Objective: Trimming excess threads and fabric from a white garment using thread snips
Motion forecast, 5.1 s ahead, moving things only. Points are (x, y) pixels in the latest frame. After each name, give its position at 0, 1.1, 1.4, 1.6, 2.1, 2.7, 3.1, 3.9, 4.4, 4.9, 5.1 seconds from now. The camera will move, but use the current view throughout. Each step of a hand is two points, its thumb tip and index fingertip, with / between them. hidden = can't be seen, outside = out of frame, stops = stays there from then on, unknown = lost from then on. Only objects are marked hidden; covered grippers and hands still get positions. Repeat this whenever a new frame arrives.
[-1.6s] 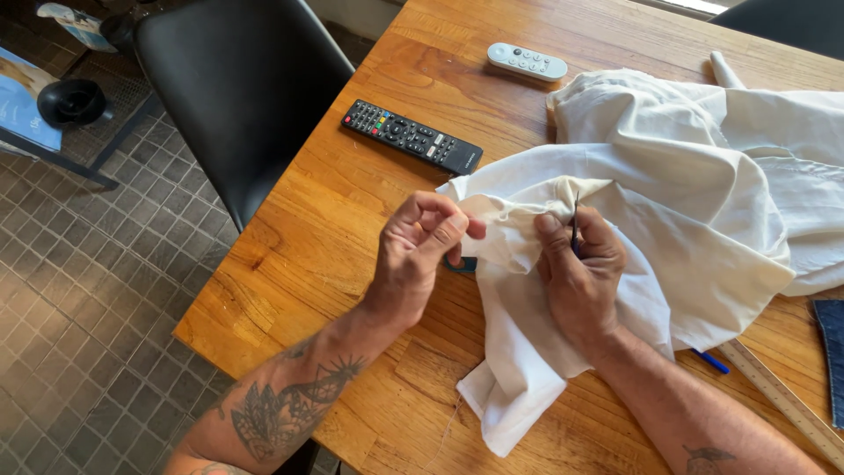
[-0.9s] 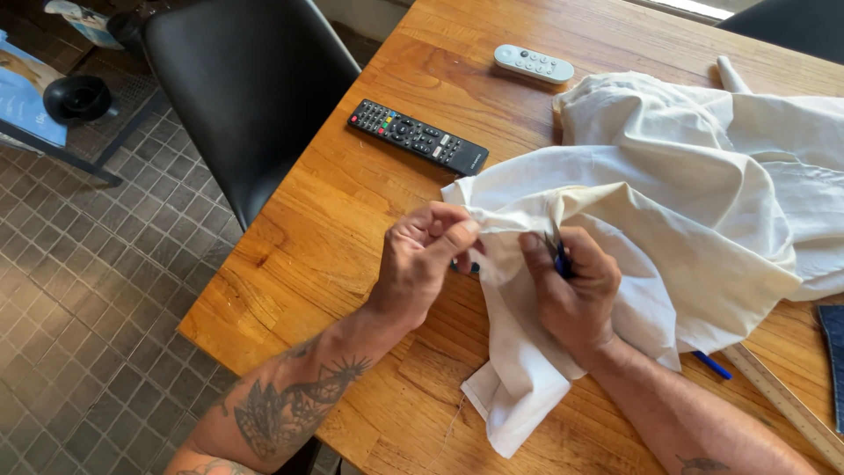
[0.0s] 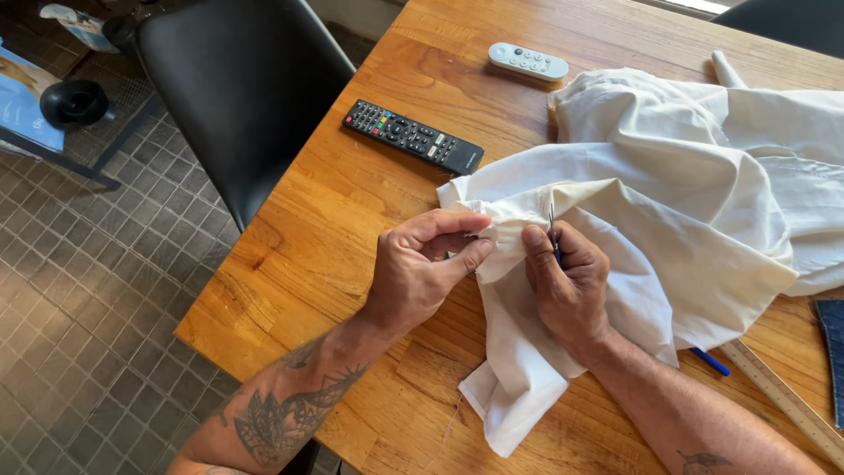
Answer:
white garment: (662, 211) (656, 209) (655, 209) (654, 209) (656, 209) (637, 206) (638, 209) (597, 214) (608, 215) (637, 206) (638, 206)
blue thread snips: (555, 240) (504, 249) (504, 247) (502, 245) (506, 240) (551, 232) (549, 235) (514, 248) (502, 245) stops
left hand: (493, 243)/(485, 213) (486, 233)/(474, 202) (488, 237)/(475, 203) (485, 237)/(475, 203) (486, 237)/(477, 203) (505, 253)/(488, 231) (502, 243)/(483, 222) (479, 224)/(457, 220) stops
right hand: (534, 230)/(529, 265) (513, 241)/(498, 287) (514, 242)/(499, 289) (508, 246)/(501, 292) (515, 239)/(508, 292) (516, 230)/(526, 252) (516, 234)/(520, 247) (511, 262)/(508, 281) (509, 244)/(503, 279) stops

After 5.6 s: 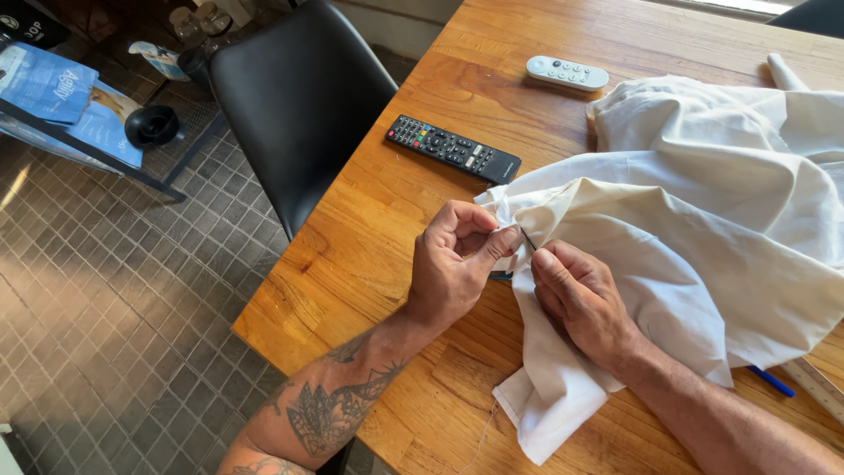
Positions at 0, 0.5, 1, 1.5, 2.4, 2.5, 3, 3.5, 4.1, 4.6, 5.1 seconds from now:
white garment: (683, 214) (683, 215) (684, 217) (686, 217) (687, 215) (686, 215) (700, 219) (693, 215) (692, 215) (681, 214) (663, 212)
blue thread snips: (533, 247) (583, 237) (585, 239) (527, 259) (529, 252) (529, 252) (532, 248) (541, 247) stops
left hand: (513, 232)/(494, 229) (534, 258)/(510, 242) (526, 249)/(507, 240) (514, 237)/(493, 230) (517, 241)/(495, 234) (517, 241)/(495, 234) (520, 240)/(501, 233) (521, 236)/(504, 230) (520, 236)/(503, 230) (519, 236)/(504, 232) (518, 238)/(506, 217)
right hand: (545, 252)/(535, 281) (545, 241)/(553, 254) (556, 229)/(559, 248) (537, 266)/(520, 299) (538, 259)/(530, 300) (536, 259)/(530, 300) (541, 254)/(536, 293) (554, 249)/(542, 287) stops

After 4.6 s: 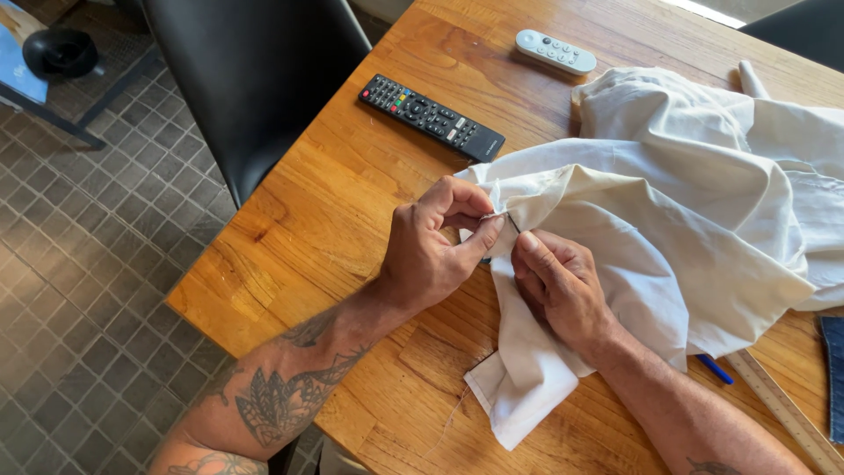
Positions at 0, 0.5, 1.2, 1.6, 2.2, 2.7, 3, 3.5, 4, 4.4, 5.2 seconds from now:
white garment: (670, 207) (654, 204) (609, 205) (609, 205) (618, 206) (631, 207) (635, 208) (634, 205) (646, 207) (646, 207) (653, 208)
blue thread snips: (518, 231) (520, 232) (529, 234) (527, 233) (589, 251) (574, 247) (582, 241) (589, 245) (572, 241) (600, 230) (567, 255)
left hand: (502, 218)/(488, 212) (502, 219)/(491, 196) (498, 219)/(496, 208) (496, 219)/(494, 206) (500, 229)/(495, 190) (520, 248)/(514, 207) (516, 249)/(512, 211) (515, 243)/(511, 198) (515, 256)/(522, 210) (512, 248)/(523, 225) (508, 234)/(518, 215)
right hand: (528, 236)/(517, 274) (534, 234)/(521, 274) (538, 233)/(526, 279) (536, 236)/(527, 276) (544, 238)/(565, 220) (534, 231)/(541, 228) (553, 221)/(552, 231) (538, 233)/(545, 212) (533, 235)/(539, 244) (553, 218)/(556, 219) (536, 236)/(540, 224)

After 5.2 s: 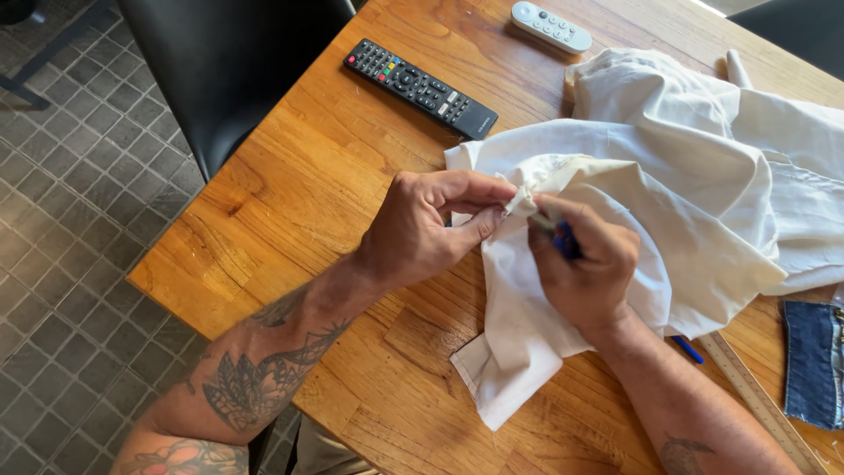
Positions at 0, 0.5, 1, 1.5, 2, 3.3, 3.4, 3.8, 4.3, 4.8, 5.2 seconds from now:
white garment: (651, 189) (653, 191) (655, 190) (656, 189) (661, 190) (671, 193) stops
blue thread snips: (559, 235) (572, 199) (560, 218) (563, 227) (573, 204) (513, 208) (512, 208) (512, 208) (513, 207) (561, 217) (581, 214)
left hand: (502, 212)/(514, 192) (513, 216)/(507, 211) (508, 214)/(508, 222) (505, 225)/(508, 227) (515, 228)/(515, 228) (505, 196)/(495, 194) (503, 194)/(493, 191) (505, 194)/(497, 192) (504, 194)/(497, 195) (511, 221)/(503, 221) (510, 220)/(501, 226)
right hand: (528, 215)/(533, 202) (555, 199)/(547, 233) (531, 207)/(528, 195) (529, 212)/(528, 215) (540, 202)/(532, 205) (526, 213)/(515, 254) (526, 213)/(516, 254) (523, 211)/(515, 254) (523, 209)/(521, 255) (524, 202)/(530, 201) (541, 206)/(544, 212)

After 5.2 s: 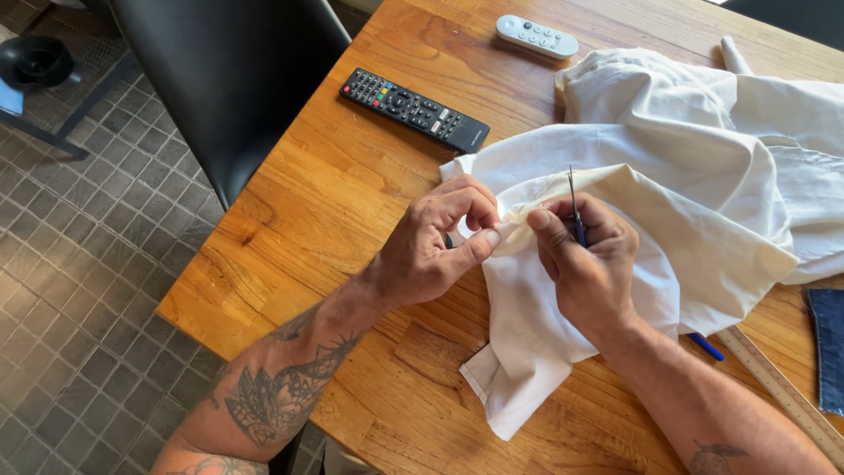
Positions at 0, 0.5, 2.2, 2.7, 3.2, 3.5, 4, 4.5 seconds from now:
white garment: (657, 191) (651, 188) (667, 190) (738, 67) (750, 234) (715, 232) (633, 279) (615, 273)
blue thread snips: (576, 218) (577, 238) hidden hidden (738, 474) outside outside outside
left hand: (501, 230)/(494, 237) (485, 207)/(490, 206) (542, 245)/(534, 220) outside unknown
right hand: (536, 212)/(540, 219) (546, 208)/(542, 197) outside/(811, 128) unknown

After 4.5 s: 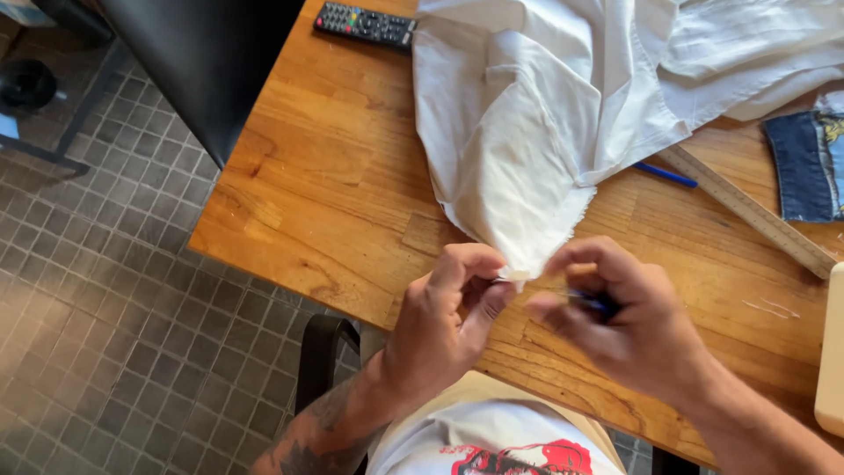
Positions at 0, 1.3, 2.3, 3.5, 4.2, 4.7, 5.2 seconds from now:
white garment: (567, 92) (542, 118) (545, 132) (548, 141) (552, 138) (564, 129) (557, 135)
blue thread snips: (591, 301) (544, 256) (549, 300) (599, 280) (594, 311) (619, 274) (626, 330)
left hand: (509, 291)/(497, 269) (493, 291)/(485, 271) (515, 301)/(513, 293) (515, 302)/(513, 292) (542, 313)/(528, 305) (561, 295)/(550, 292) (559, 295)/(551, 290)
right hand: (547, 294)/(550, 285) (537, 271)/(518, 258) (565, 312)/(555, 280) (543, 294)/(543, 303) (556, 309)/(558, 311) (590, 281)/(581, 290) (630, 312)/(582, 330)

